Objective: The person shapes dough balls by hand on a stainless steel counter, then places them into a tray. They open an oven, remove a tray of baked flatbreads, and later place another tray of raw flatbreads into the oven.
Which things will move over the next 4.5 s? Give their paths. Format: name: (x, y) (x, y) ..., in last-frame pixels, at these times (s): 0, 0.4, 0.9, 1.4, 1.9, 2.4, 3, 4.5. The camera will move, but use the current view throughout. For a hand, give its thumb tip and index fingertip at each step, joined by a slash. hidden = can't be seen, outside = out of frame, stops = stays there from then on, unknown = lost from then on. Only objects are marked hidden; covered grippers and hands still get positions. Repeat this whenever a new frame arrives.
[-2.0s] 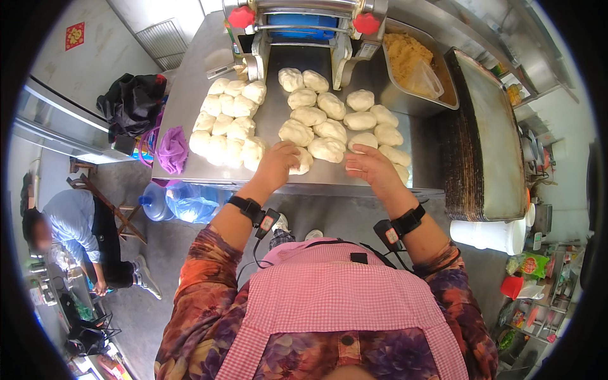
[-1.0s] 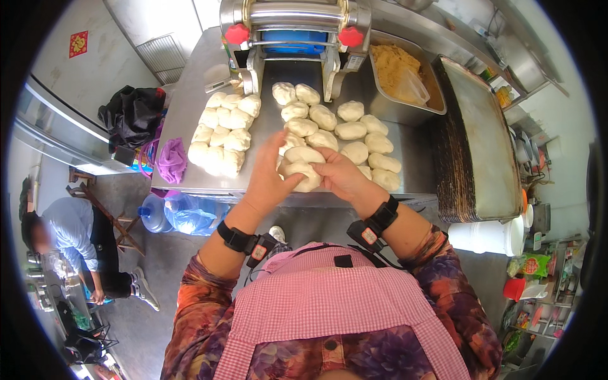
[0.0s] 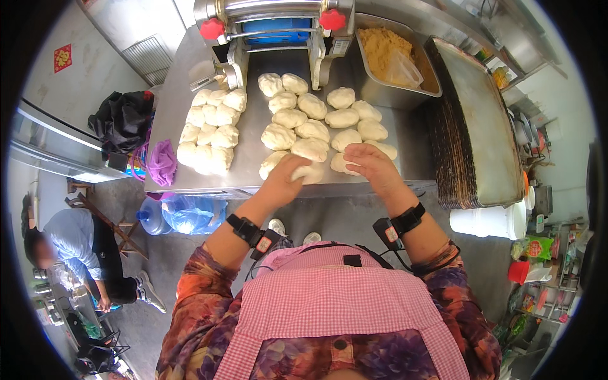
oval dough piece: (308, 173) (318, 163) (306, 169) stops
oval dough piece: (235, 100) (235, 100) (235, 100) (235, 100) (231, 99) (235, 94) (242, 110) (304, 124)
left hand: (304, 182)/(310, 169) (310, 174)/(318, 170) (243, 172)/(244, 158) (196, 157)/(198, 147) (178, 139)/(181, 130) (199, 116)/(204, 107) (224, 98)/(231, 83) (289, 114)/(306, 100)
right hand: (357, 157)/(349, 148) (364, 167)/(357, 158) (333, 167)/(326, 158) (245, 122)/(246, 117) (212, 96)/(224, 93) (217, 87)/(218, 75) (219, 106)/(215, 87) (305, 117)/(306, 101)

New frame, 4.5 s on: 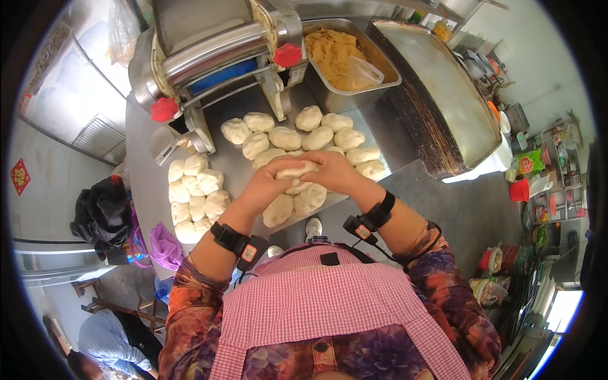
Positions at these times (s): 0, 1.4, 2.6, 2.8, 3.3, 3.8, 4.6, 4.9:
oval dough piece: (296, 170) (372, 125) stops
oval dough piece: hidden (212, 185) (232, 193) (239, 192) (301, 189) (401, 181) (394, 137) (394, 137)
left hand: (291, 182)/(300, 160) (211, 202)/(189, 180) (207, 200)/(214, 178) (222, 199)/(224, 175) (299, 196)/(298, 178) (419, 185)/(416, 171) (454, 163)/(448, 160) (479, 192)/(474, 189)
right hand: (305, 177)/(298, 159) (234, 176)/(232, 161) (222, 202)/(212, 186) (231, 216)/(212, 184) (314, 211)/(302, 188) (442, 194)/(441, 173) (515, 179)/(512, 173) (520, 183)/(515, 179)

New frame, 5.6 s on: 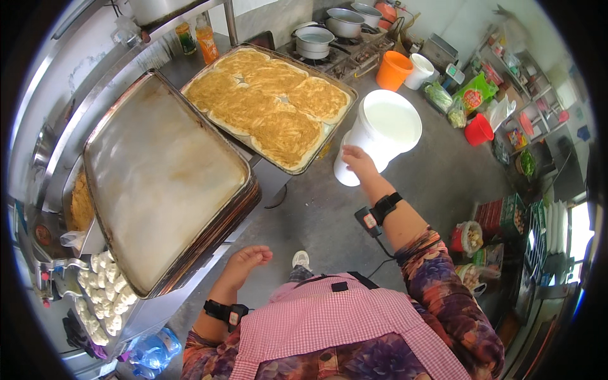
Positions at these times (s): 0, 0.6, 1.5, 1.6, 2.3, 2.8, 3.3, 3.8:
baking tray of flatbreads with brown paste: (268, 104) (268, 104) (285, 105) (284, 106) (285, 106) (283, 103) (270, 102) (315, 112)
left hand: (262, 257)/(268, 249) (283, 167)/(290, 167) (284, 161)/(288, 160) (284, 161)/(289, 160) (286, 161)/(291, 161) (283, 161)/(291, 160) (261, 150)/(269, 152) (259, 119)/(271, 115)
right hand: (344, 157)/(344, 148) (357, 81)/(345, 72) (337, 70)/(328, 68) (327, 68)/(316, 65) (324, 65)/(322, 66) (353, 100)/(354, 92) (320, 121)/(319, 120) (357, 136)/(360, 127)

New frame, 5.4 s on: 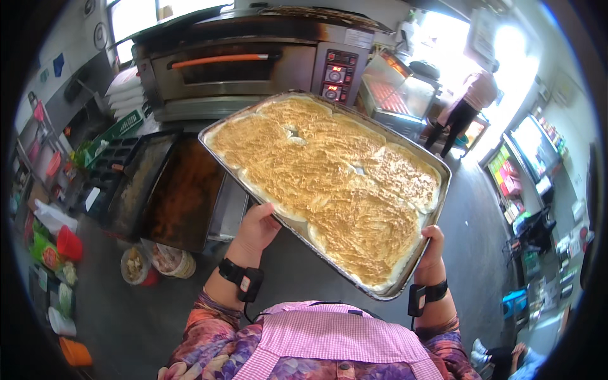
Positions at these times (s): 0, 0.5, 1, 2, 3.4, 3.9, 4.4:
baking tray of flatbreads with brown paste: (328, 180) (256, 112) (154, 122) (164, 118) (192, 43) (191, 47) (183, 50)
oven door with orange handle: (233, 72) (233, 72) (233, 72) (233, 72) (240, 67) (230, 85) (230, 135)
left hand: (269, 203)/(283, 189) (194, 146)/(195, 136) (123, 174)/(122, 167) (116, 202)/(121, 183) (153, 65)/(156, 59) (151, 69)/(155, 62) (150, 70)/(152, 65)
right hand: (425, 231)/(404, 207) (346, 99)/(325, 103) (246, 102)/(233, 104) (222, 78)/(212, 78) (248, 51)/(245, 53) (242, 75)/(243, 75) (225, 111)/(220, 116)

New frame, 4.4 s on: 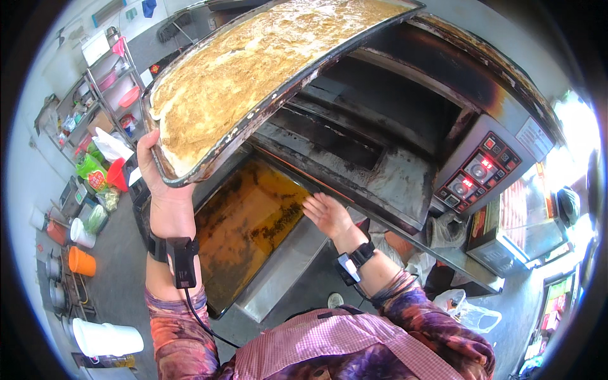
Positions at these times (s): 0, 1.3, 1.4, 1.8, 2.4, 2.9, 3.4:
baking tray of flatbreads with brown paste: (257, 66) (337, 157) (354, 150) (408, 117) (418, 97) stops
oven door with orange handle: (337, 157) (337, 157) (337, 157) (337, 157) (337, 157) (337, 157) (369, 121)
left hand: (154, 130)/(176, 100) (299, 199)/(308, 178) (321, 187)/(326, 168) (381, 136)/(378, 135) (415, 107)/(414, 108) (371, 198)/(378, 201) (367, 164)/(372, 162)
right hand: (328, 191)/(318, 191) (409, 168)/(403, 163) (417, 159)/(407, 159) (462, 168)/(451, 162) (487, 194)/(481, 188) (500, 176)/(494, 169) (572, 163)/(571, 151)

